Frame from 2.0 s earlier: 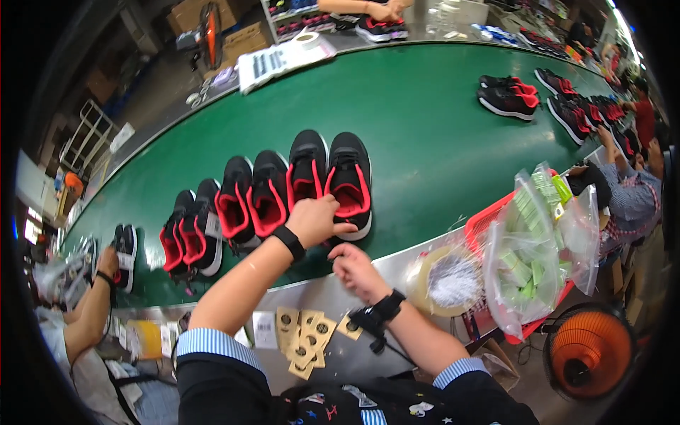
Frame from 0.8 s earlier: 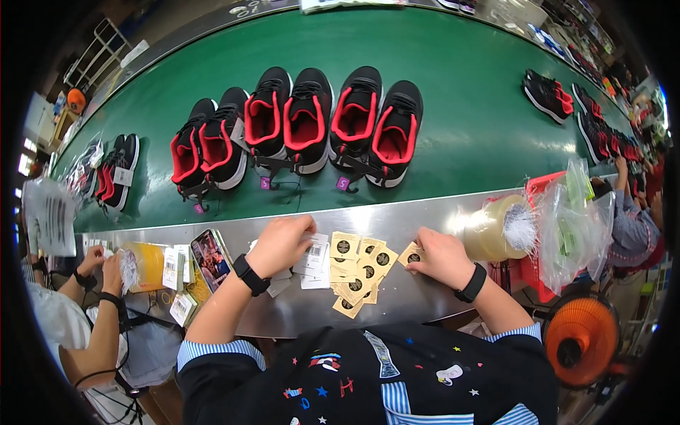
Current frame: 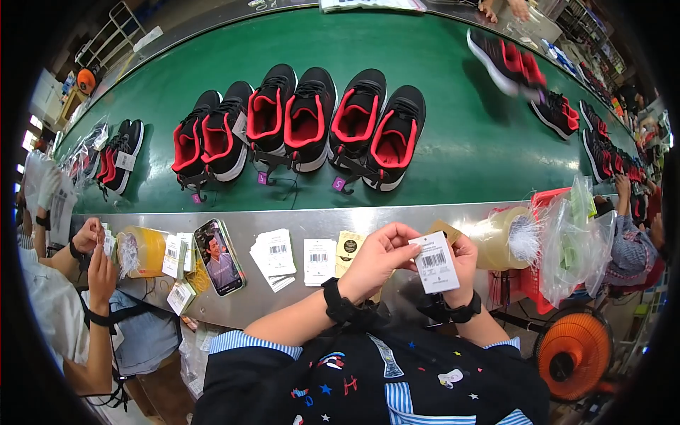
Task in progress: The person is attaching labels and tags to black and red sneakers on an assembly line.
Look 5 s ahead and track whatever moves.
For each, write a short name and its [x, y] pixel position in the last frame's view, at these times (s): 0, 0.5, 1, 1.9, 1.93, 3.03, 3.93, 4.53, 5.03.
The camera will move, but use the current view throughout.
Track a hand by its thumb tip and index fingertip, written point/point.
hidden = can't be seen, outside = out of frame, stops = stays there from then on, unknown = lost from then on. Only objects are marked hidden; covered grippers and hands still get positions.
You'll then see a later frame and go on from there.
white barcode tag: [435, 262] [404, 230] [407, 218] hidden hidden [413, 138] [397, 146] [398, 138] [398, 138]
tan tag with round black logo: [444, 233] [399, 208] [404, 222] hidden hidden hidden hidden hidden hidden
loose stack of white barcode tags: [274, 258] [274, 258] [274, 258] [274, 258] [274, 258] [274, 258] [274, 258] [329, 252] [333, 258]
left hand: [417, 246]/[420, 239] [386, 218]/[387, 210] [393, 221]/[395, 214] [395, 132]/[397, 122] [393, 133]/[395, 124] [387, 120]/[391, 121] [372, 135]/[378, 125] [335, 221]/[342, 198] [335, 282]/[336, 240]
right hand: [439, 240]/[430, 233] [435, 233]/[426, 225] [410, 221]/[403, 191] [424, 137]/[423, 135] [421, 137]/[421, 136] [400, 131]/[398, 129] [373, 137]/[374, 137] [445, 157]/[429, 163] [458, 171]/[442, 178]

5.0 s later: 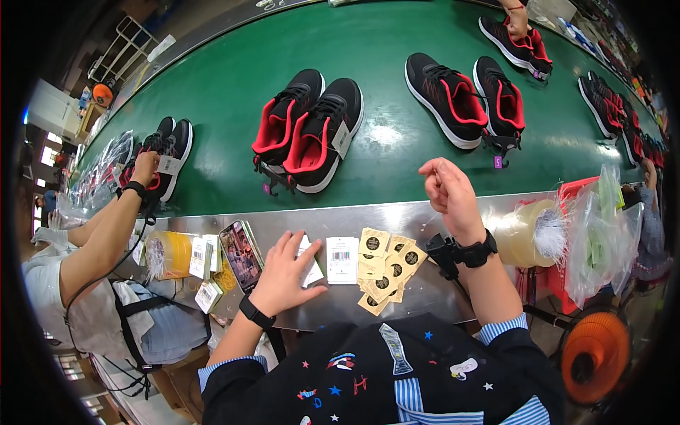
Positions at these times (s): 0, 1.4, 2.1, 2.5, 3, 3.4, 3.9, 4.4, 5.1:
pair of black and red sneakers: [467, 101] [447, 101] [337, 109] [308, 112] stops
pair of black and red sneakers: [515, 46] [515, 46] [515, 46] [515, 46] [542, 128] [532, 128] [421, 124] [408, 128] [408, 128]
white barcode tag: [342, 260] [342, 260] [342, 260] [342, 260] [342, 260] [342, 260] [342, 260] [342, 260] [402, 248]
tan tag with round black logo: [434, 257] [434, 257] [434, 257] [434, 257] [434, 257] [434, 257] [434, 257] [451, 253] [446, 207]
loose stack of white barcode tags: [309, 262] hidden [325, 266] stops
left hand: [318, 285]/[316, 243] [492, 152]/[481, 118] [353, 157]/[342, 127] [461, 144]/[473, 116] [561, 174]/[565, 160] [538, 175]/[539, 150] [414, 183]/[420, 145] [351, 263]/[353, 235] [398, 230]/[410, 218]
right hand: [440, 163]/[422, 173] [454, 195]/[449, 191] [452, 193]/[446, 190] [436, 192]/[429, 191] [421, 209]/[416, 199] [431, 192]/[424, 193] [446, 195]/[445, 189] [445, 237]/[449, 230] [451, 207]/[457, 198]

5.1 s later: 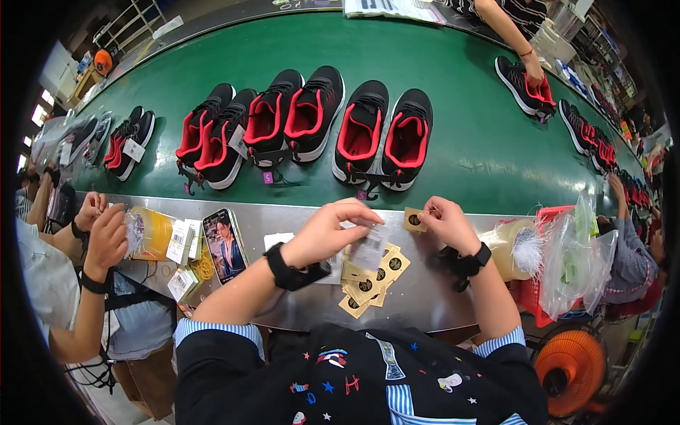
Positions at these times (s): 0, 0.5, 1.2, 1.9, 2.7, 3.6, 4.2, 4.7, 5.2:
white barcode tag: [368, 251] [410, 228] [422, 215] [431, 209] [423, 153] [401, 142] [385, 135] [373, 136] [365, 140]
tan tag with round black logo: [415, 220] [415, 203] [419, 217] [426, 214] hidden hidden hidden hidden hidden
left hand: [365, 232]/[378, 222] [402, 213]/[399, 200] [408, 218]/[401, 213] [413, 184]/[415, 184] [399, 126]/[392, 123] [379, 132]/[380, 126] [368, 127]/[363, 124] [371, 114]/[373, 113] [364, 128]/[366, 117]
right hand: [421, 219]/[428, 211] [432, 216]/[424, 213] [427, 211]/[422, 193] [429, 195]/[426, 195] [414, 133]/[414, 133] [398, 128]/[398, 129] [389, 124]/[385, 120] [383, 118]/[379, 118] [371, 122]/[367, 120]

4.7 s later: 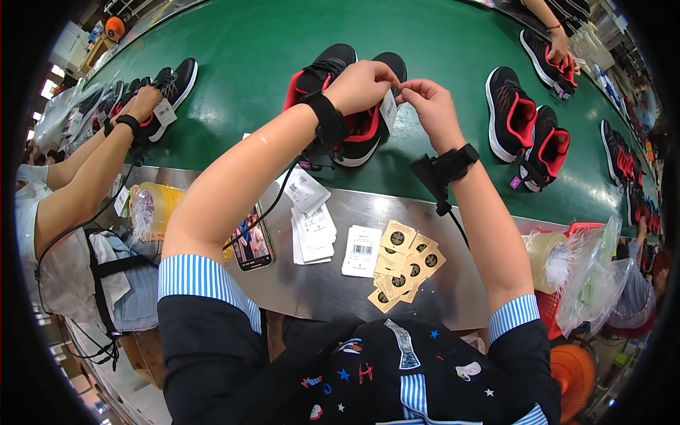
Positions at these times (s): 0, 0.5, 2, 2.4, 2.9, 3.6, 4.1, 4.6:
white barcode tag: [389, 110] [379, 115] [338, 105] stops
white barcode tag: hidden hidden hidden hidden [323, 241] [305, 237] [449, 254] [446, 234]
tan tag with round black logo: hidden hidden [431, 261] [431, 261] [433, 261] [441, 269] [471, 225] [455, 235]
loose stack of white barcode tags: [312, 229] [312, 229] [311, 239] [313, 246] [319, 241] [346, 253] stops
left hand: [389, 83]/[392, 82] [379, 99]/[383, 87] [322, 282]/[328, 250] [316, 288]/[329, 252] [312, 275]/[336, 239] [303, 225]/[303, 214] [441, 234]/[441, 221] [442, 224]/[433, 219]
right hand: [404, 89]/[398, 89] [388, 93]/[384, 90] [367, 165]/[366, 164] [442, 198]/[431, 194] [436, 267]/[434, 246] [450, 263]/[451, 259] [460, 237]/[456, 236] [482, 229]/[474, 206]

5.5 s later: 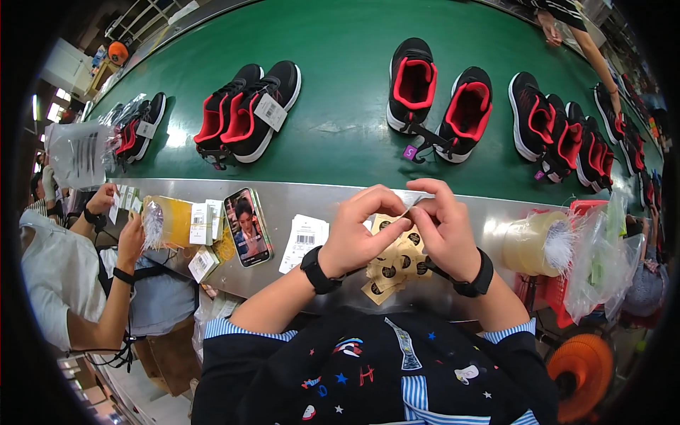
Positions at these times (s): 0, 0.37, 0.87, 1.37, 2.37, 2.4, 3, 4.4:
pair of black and red sneakers: [439, 101] [439, 101] [439, 101] [439, 101] [413, 105] [416, 105] [192, 113] [192, 113]
pair of black and red sneakers: [544, 125] [544, 125] [544, 125] [538, 128] [497, 133] [497, 133] [468, 123] [370, 109]
white barcode tag: [407, 214] [417, 223] [449, 229] [441, 233] [449, 224] [448, 224] [452, 229] hidden
tan tag with round black logo: [407, 214] [418, 223] [464, 211] [465, 209] [467, 205] [466, 204] [469, 209] hidden
left hand: [402, 219]/[399, 209] [410, 209]/[411, 210] [473, 192]/[478, 173] [548, 179]/[545, 145] [402, 136]/[391, 111] [411, 139]/[405, 110] [469, 177]/[461, 144] [409, 105]/[410, 101]
right hand: [415, 212]/[410, 187] [424, 212]/[418, 203] [461, 191]/[457, 195] [459, 180]/[456, 190] [466, 187]/[465, 189] [466, 187]/[464, 190] [466, 192]/[466, 194] [429, 111]/[431, 113]

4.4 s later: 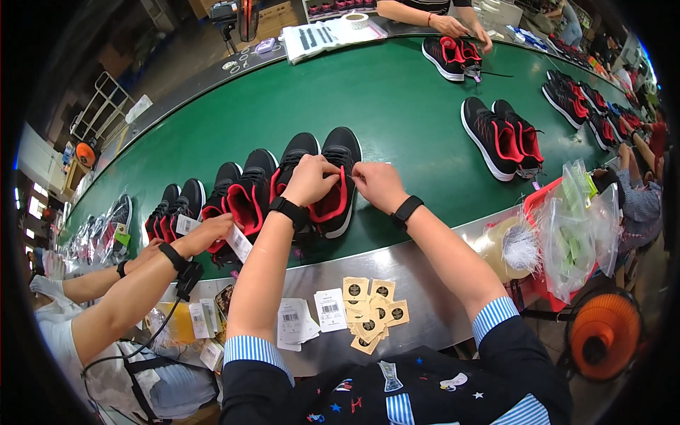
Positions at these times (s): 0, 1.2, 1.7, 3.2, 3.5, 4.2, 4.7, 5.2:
white barcode tag: hidden [329, 197] [320, 195] [299, 201] stops
white barcode tag: [291, 321] [291, 321] [291, 321] hidden [307, 320] [391, 285] [456, 299] [501, 294]
tan tag with round black logo: [355, 289] [355, 289] [355, 289] [357, 288] [354, 294] [387, 263] [454, 300] [498, 296]
left hand: [335, 177]/[336, 172] [321, 172]/[325, 167] [315, 178]/[316, 167] [333, 312]/[334, 287] [321, 302]/[319, 293] [372, 267]/[373, 260] [439, 298]/[443, 295] [483, 295]/[488, 293]
right hand: [355, 176]/[357, 176] [334, 170]/[334, 169] [324, 174]/[326, 174] [364, 277]/[373, 264] [358, 288]/[360, 280] [395, 276]/[394, 273] [523, 275]/[529, 270] [508, 272]/[513, 261]

